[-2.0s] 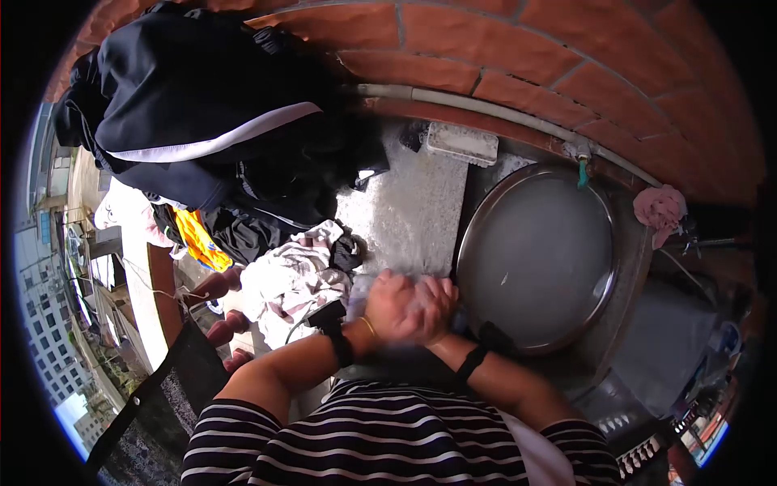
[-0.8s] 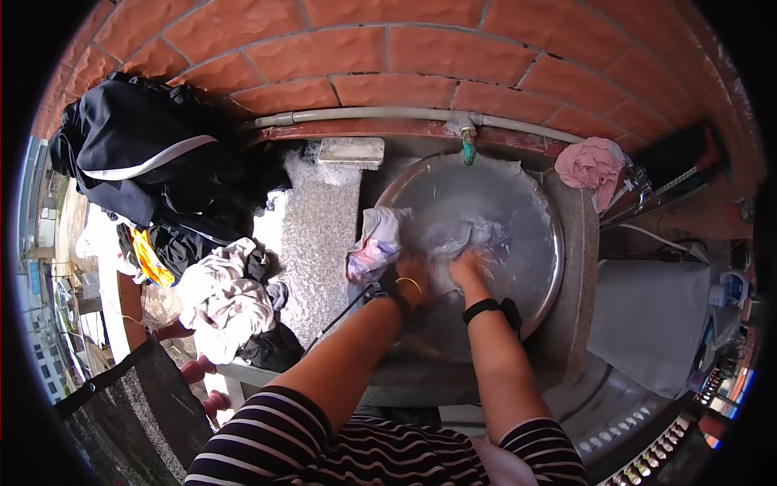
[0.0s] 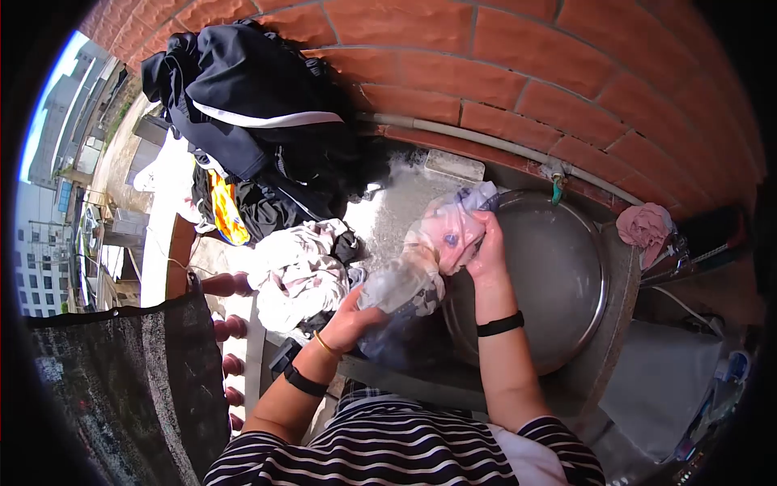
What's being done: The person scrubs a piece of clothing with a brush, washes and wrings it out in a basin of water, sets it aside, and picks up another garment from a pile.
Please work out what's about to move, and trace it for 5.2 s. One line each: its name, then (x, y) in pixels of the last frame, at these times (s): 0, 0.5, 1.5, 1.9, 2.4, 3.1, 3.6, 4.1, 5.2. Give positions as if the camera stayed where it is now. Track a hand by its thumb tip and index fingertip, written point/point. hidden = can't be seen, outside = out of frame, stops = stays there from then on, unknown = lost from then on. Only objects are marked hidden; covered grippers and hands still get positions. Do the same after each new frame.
grey-blue printed shirt: (419, 270) (392, 292) (389, 304) (393, 295) (392, 305) (393, 309) (389, 300) (381, 262) (395, 284)
left hand: (374, 318)/(390, 277) (387, 246)/(390, 247) (400, 220)/(394, 223) (398, 207)/(394, 209) (401, 211)/(397, 212) (398, 302)/(392, 295) (367, 222)/(373, 225) (338, 281)/(325, 300) (398, 293)/(368, 248)
right hand: (475, 211)/(458, 208) (393, 256)/(407, 245) (412, 225)/(414, 231) (409, 211)/(419, 219) (409, 217)/(419, 222) (382, 290)/(392, 292) (456, 238)/(455, 229) (521, 275)/(509, 267) (386, 241)/(401, 242)

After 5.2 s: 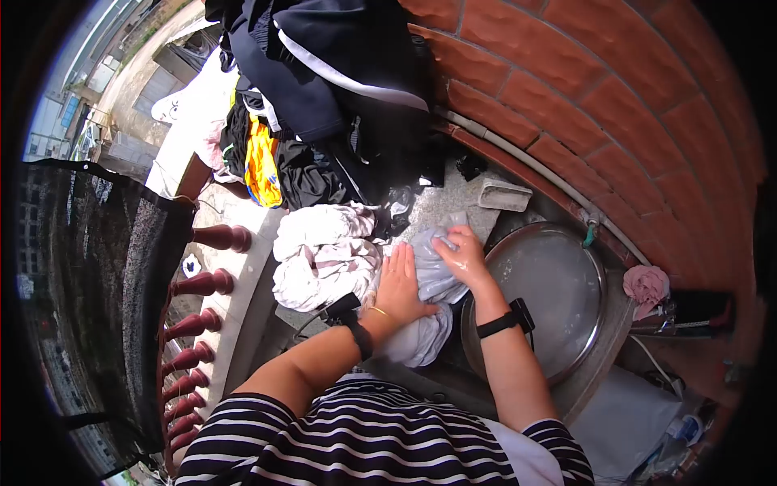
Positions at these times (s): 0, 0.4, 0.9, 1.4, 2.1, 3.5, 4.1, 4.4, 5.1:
grey-blue printed shirt: (430, 286) (437, 276) (428, 288) (407, 309) (409, 312) (414, 313) (547, 299) (541, 298) (557, 309)
left hand: (430, 295)/(411, 244) (447, 303)/(422, 242) (444, 267)/(420, 225) (415, 312)/(408, 312) (437, 238)/(430, 244) (437, 244)/(428, 262) (517, 308)/(537, 285) (514, 307)/(517, 291) (521, 287)/(512, 283)
right hand: (431, 242)/(442, 244) (448, 206)/(461, 213) (453, 210)/(458, 226) (414, 309)/(423, 315) (441, 246)/(447, 257) (441, 258)/(439, 266) (555, 309)/(581, 298) (538, 311)/(553, 293) (590, 319)/(599, 329)

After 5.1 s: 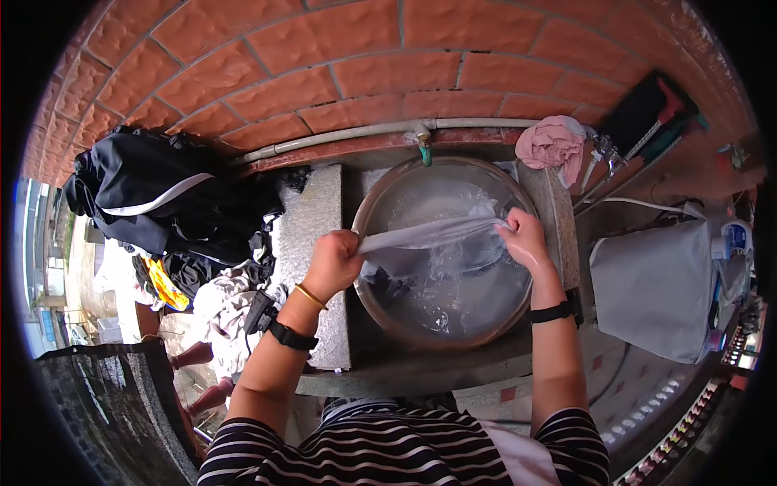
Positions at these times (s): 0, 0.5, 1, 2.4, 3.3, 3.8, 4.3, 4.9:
grey-blue printed shirt: (431, 243) (439, 219) (442, 265) (415, 281) (425, 271) (398, 250) (424, 261) (405, 261)
left hand: (365, 250)/(352, 253) (275, 209)/(269, 183) (415, 282)/(413, 232) (366, 290)/(338, 305) (417, 260)/(410, 246) (396, 239)/(398, 227) (411, 248)/(406, 227) (392, 218)/(411, 227)
right hand: (496, 224)/(515, 226) (599, 218)/(639, 213) (461, 266)/(489, 227) (473, 274)/(479, 263) (460, 267)/(476, 254) (380, 265)/(389, 254) (450, 236)/(467, 232) (405, 242)/(413, 233)

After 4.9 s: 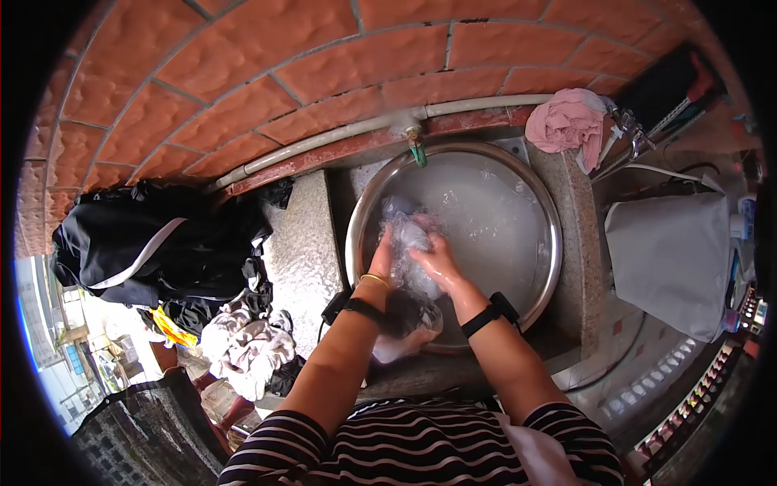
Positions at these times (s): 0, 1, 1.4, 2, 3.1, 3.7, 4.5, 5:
grey-blue printed shirt: (410, 267) (433, 253) (431, 254) (418, 302) (443, 262) (423, 267) (434, 262) (449, 256)
left hand: (390, 223)/(412, 227) (426, 294)/(409, 243) (434, 309)/(411, 267) (316, 297)/(316, 280) (420, 254)/(419, 247) (421, 247)/(434, 251) (419, 295)/(416, 265) (425, 248)/(424, 241)
right hand: (408, 247)/(415, 233) (445, 249)/(460, 222) (445, 250)/(453, 237) (549, 256)/(549, 264) (448, 233)/(457, 214) (382, 294)/(397, 291) (440, 281)/(444, 231) (448, 243)/(456, 220)

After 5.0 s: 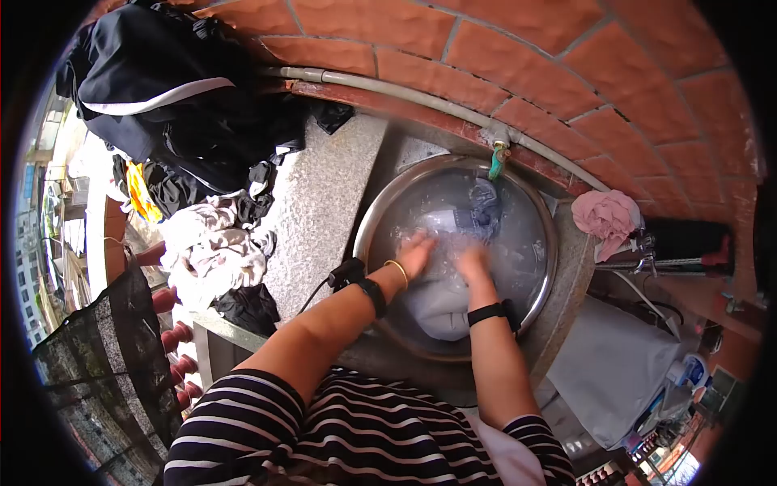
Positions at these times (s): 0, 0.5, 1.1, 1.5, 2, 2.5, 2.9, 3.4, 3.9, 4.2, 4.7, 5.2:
grey-blue printed shirt: (447, 261) (435, 264) (440, 269) (450, 246) (452, 232) (426, 294) (323, 265) (294, 261) (305, 250) (311, 256) (318, 254) (308, 259)
left hand: (431, 243)/(429, 236) (424, 250)/(442, 245) (434, 258)/(421, 249) (428, 315)/(428, 259) (425, 259)/(430, 245) (369, 373)/(388, 347) (257, 288)/(259, 268) (278, 260)/(286, 232) (299, 251)/(304, 230) (311, 243)/(312, 221) (323, 216)/(312, 215) (292, 231)/(290, 216)
right hand: (454, 250)/(469, 234) (393, 276)/(399, 269) (480, 244)/(485, 245) (445, 263)/(477, 229) (457, 244)/(462, 239) (473, 262)/(447, 233) (364, 263)/(341, 239) (288, 296)/(310, 252) (290, 268)/(310, 250) (307, 259)/(326, 229) (322, 240)/(337, 219) (315, 246)/(336, 215)

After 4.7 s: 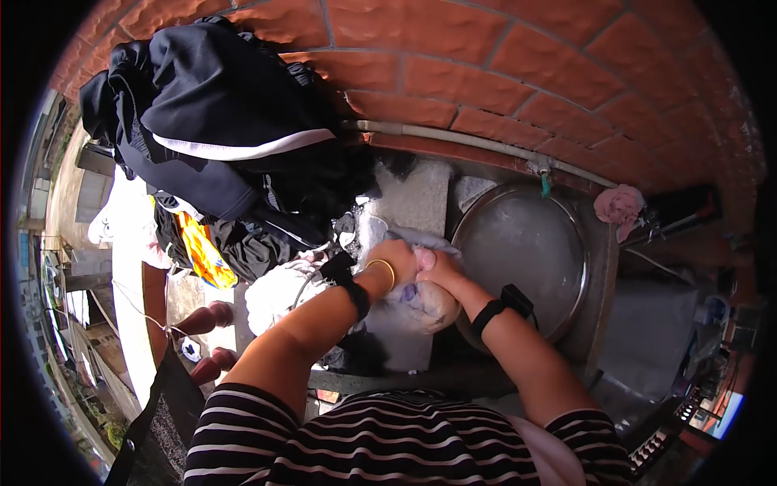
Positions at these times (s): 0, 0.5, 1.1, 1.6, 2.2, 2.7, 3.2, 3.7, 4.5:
grey-blue printed shirt: (413, 289) (433, 375) (719, 367) (673, 233) (681, 251) (654, 218) (672, 228) (660, 239) hidden
black garment with white stripe: (233, 103) (233, 103) (233, 103) (233, 103) (233, 103) (233, 103) (233, 103) (219, 111) (624, 244)
left hand: (418, 254)/(401, 256) (397, 272)/(389, 259) (524, 318)/(520, 282) (434, 337)/(427, 317) (448, 331)/(444, 315) (464, 310)/(460, 296) (450, 297)/(450, 285) (239, 167)/(200, 183) unknown
right hand: (414, 277)/(419, 256) (417, 282)/(430, 251) (686, 279)/(694, 268) (609, 201)/(648, 200) (628, 203)/(639, 194) (646, 200)/(653, 207) (636, 190)/(652, 188) (640, 226)/(653, 222) (500, 302)/(548, 234)

